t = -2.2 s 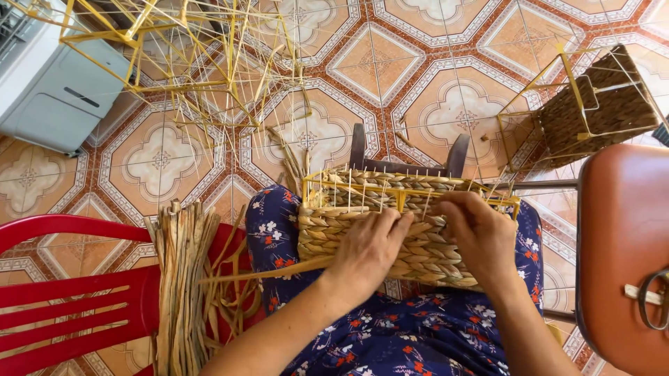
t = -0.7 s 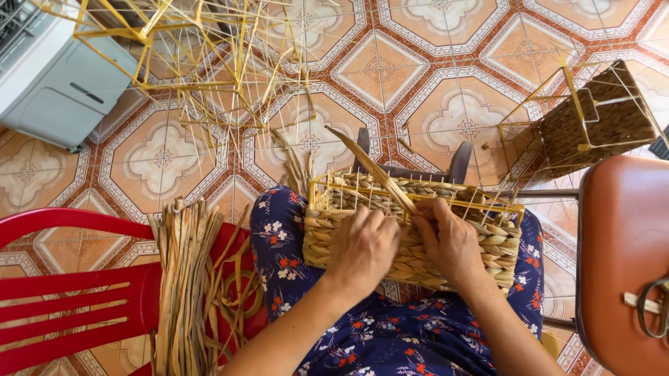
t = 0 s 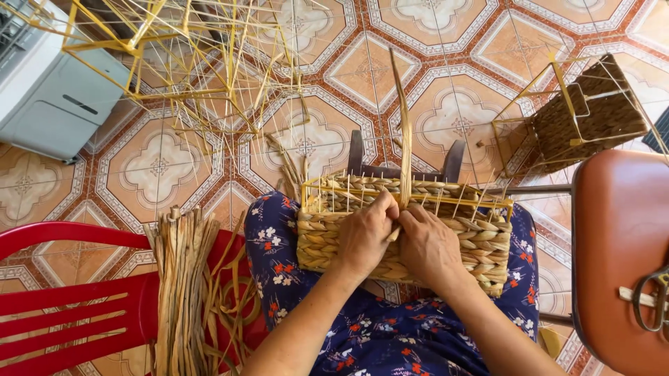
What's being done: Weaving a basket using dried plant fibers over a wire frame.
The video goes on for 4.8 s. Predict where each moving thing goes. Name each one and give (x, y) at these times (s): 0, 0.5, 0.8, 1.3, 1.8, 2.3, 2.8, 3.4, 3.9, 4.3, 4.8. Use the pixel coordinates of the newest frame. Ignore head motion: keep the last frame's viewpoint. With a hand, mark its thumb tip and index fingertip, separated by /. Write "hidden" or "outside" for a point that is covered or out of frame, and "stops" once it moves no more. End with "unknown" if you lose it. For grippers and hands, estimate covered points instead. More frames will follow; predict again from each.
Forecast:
long dried fiber strand: (405, 141) (438, 146) (505, 259) (537, 221) (525, 247) (457, 218) (341, 218) (332, 224) (322, 224) (279, 221) (257, 264)
left hand: (397, 213)/(394, 210) (391, 205)/(383, 207) (376, 208)/(369, 211) (380, 213)/(375, 218) (383, 220)/(374, 224) (356, 233)/(357, 228) (308, 223)/(317, 228) (293, 225)/(307, 231) (270, 227)/(286, 231) (253, 221)/(268, 219) (299, 256)/(310, 247)
right hand: (409, 230)/(403, 219) (406, 189)/(412, 185) (414, 213)/(419, 207) (458, 219)/(452, 207) (498, 231)/(497, 224) (549, 233)/(531, 219) (551, 236)/(536, 225) (507, 239)/(510, 217) (511, 237)/(515, 214) (510, 235)/(514, 213) (517, 239)/(521, 216)

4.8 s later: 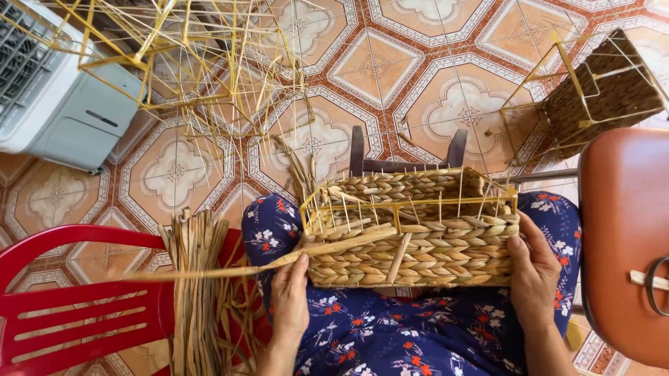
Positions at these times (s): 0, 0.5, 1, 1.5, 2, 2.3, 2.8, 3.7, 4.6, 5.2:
woven basket with yellow wire frame: (411, 230) (407, 231) (406, 235) (407, 235) (410, 234) (412, 235) (423, 238) (425, 232) (414, 237) (417, 235)
long dried fiber strand: (261, 267) (289, 251) (276, 268) (365, 248) (366, 268) (352, 284) (376, 268) (339, 300) (339, 300) (363, 280)
long dried fiber strand: hidden hidden hidden hidden hidden hidden hidden (191, 320) (272, 263) (281, 269)
left hand: (298, 258)/(310, 250) (413, 270)/(391, 222) (368, 234)/(373, 223) (388, 244)/(383, 239) (368, 230)/(360, 226) (357, 216)/(355, 217) (377, 234)/(366, 234) (218, 258)/(217, 258) (329, 244)/(329, 230) (384, 234)/(389, 225)
right hand: (514, 237)/(518, 214) (511, 230)/(530, 207) (386, 234)/(383, 219) (393, 221)/(392, 213) (383, 231)/(384, 219) (384, 224)/(389, 217) (396, 221)/(399, 215) (480, 229)/(474, 230) (419, 230)/(414, 213) (411, 240)/(417, 233)

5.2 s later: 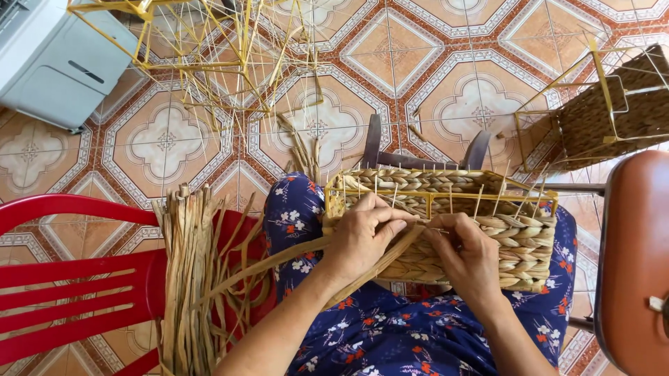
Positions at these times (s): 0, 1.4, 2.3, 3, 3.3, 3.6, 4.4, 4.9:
long dried fiber strand: (376, 269) (355, 235) (360, 248) (249, 258) (247, 212) (256, 152) (254, 210) (221, 246)
long dried fiber strand: (293, 253) (251, 273) (271, 228) (269, 227) (253, 245) (266, 239) (339, 232) (230, 234)
left hand: (406, 224)/(413, 215) (374, 219)/(371, 201) (354, 222)/(350, 219) (366, 225)/(363, 209) (366, 217)/(353, 204) (374, 207)/(368, 211) (333, 222)/(322, 214) (323, 223)/(322, 212)
right hand: (431, 232)/(438, 225) (393, 221)/(395, 213) (399, 211)/(403, 202) (402, 206)/(400, 194) (378, 215)/(380, 206) (394, 208)/(394, 198) (380, 206)/(388, 199) (358, 225)/(358, 207)

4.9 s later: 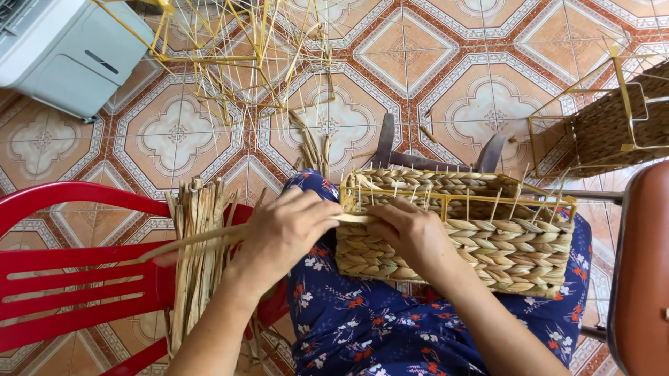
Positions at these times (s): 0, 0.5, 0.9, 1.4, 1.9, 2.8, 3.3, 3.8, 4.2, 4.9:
long dried fiber strand: (235, 240) (381, 186) (295, 274) (258, 220) (236, 245) (333, 249) (244, 245) (296, 159) (339, 158) (408, 189)
long dried fiber strand: (246, 229) (244, 239) (263, 254) (248, 276) (259, 205) (258, 223) (249, 254) (322, 250) (309, 300) (317, 284)
left hand: (339, 222)/(338, 211) (376, 207)/(379, 202) (373, 226)/(369, 214) (357, 243)/(343, 214) (346, 230)/(342, 220) (329, 219)/(324, 208) (330, 233)/(334, 216) (343, 231)/(334, 217) (344, 208)/(345, 203) (325, 208)/(325, 202)
right hand: (373, 227)/(373, 208) (396, 209)/(394, 197) (386, 208)/(379, 200) (386, 204)/(390, 194) (368, 220)/(369, 208) (366, 213)/(368, 205) (364, 215)/(363, 201) (361, 207)/(363, 193) (367, 233)/(355, 205) (396, 237)/(388, 226)

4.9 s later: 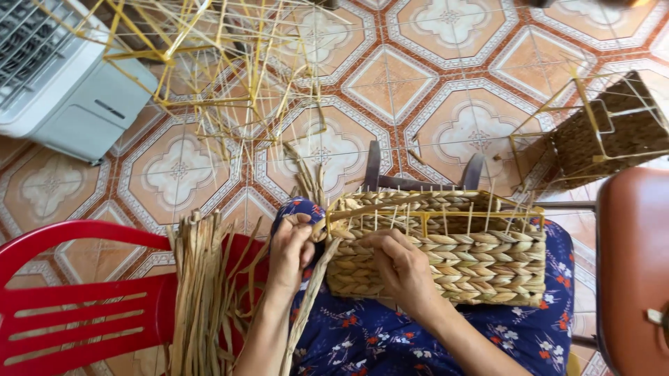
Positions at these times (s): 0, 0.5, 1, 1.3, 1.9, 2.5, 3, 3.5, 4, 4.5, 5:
woven basket with yellow wire frame: (436, 248) (432, 244) (436, 245) (440, 250) (441, 250) (450, 244) (409, 270) (439, 289) (424, 285) (432, 282) (432, 282)
long dried fiber strand: (387, 204) (329, 220) (254, 252) (268, 236) (311, 247) (287, 257) (493, 325) (538, 367) (524, 354) outside (531, 370)
long dried fiber strand: (310, 298) (310, 298) (310, 298) (310, 298) (256, 286) (294, 221) (388, 282) (465, 348) (428, 214) (394, 257) (381, 268)
left hand: (310, 228)/(309, 223) (297, 226)/(302, 225) (234, 245)/(247, 236) (271, 258)/(275, 259) (322, 239)/(320, 232) (290, 200)/(297, 192) (336, 263)/(326, 216) (364, 280)/(349, 244) (490, 280)/(476, 289) (454, 284)/(447, 254) (495, 299)/(505, 288)
right hand: (375, 250)/(366, 240) (403, 257)/(394, 249) (395, 249)/(387, 242) (352, 237)/(353, 225) (343, 232)/(339, 225) (348, 223)/(353, 215) (509, 263)/(502, 253) (518, 299)/(515, 272) (522, 276)/(520, 263) (505, 279)/(504, 263) (502, 272)/(501, 264)

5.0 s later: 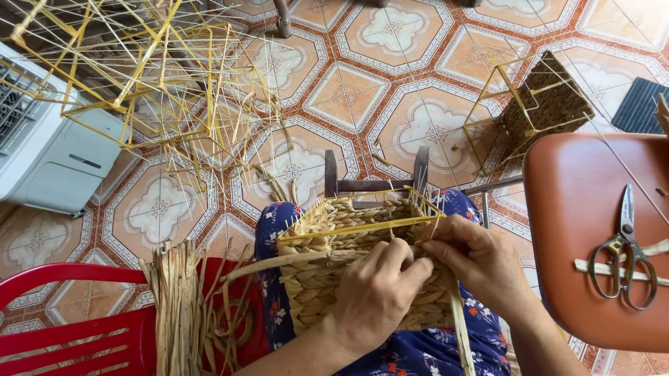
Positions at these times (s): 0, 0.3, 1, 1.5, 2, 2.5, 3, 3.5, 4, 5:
long dried fiber strand: (460, 329) (457, 329) (456, 334) (441, 339) (443, 344) (433, 344) (417, 344) (417, 347) (415, 344) (409, 338)
long dried fiber strand: (314, 257) (320, 268) (319, 243) (303, 249) (308, 227) (309, 213) (306, 207) (306, 197) (309, 193) (301, 240)
left hand: (419, 269)/(424, 258) (394, 295)/(392, 290) (389, 274)/(381, 269) (373, 273)/(363, 273) (376, 272)/(372, 243) (376, 259)/(362, 258) (372, 258)/(358, 259) (356, 246)/(364, 244) (311, 185)/(319, 180) (381, 256)/(390, 259)
right hand: (429, 245)/(428, 238) (425, 243)/(426, 236) (431, 258)/(429, 242) (403, 260)/(401, 244) (407, 268)/(395, 256) (399, 269)/(391, 256) (396, 279)/(382, 258) (386, 270)/(380, 250) (384, 265)/(382, 252) (385, 267)/(388, 260)

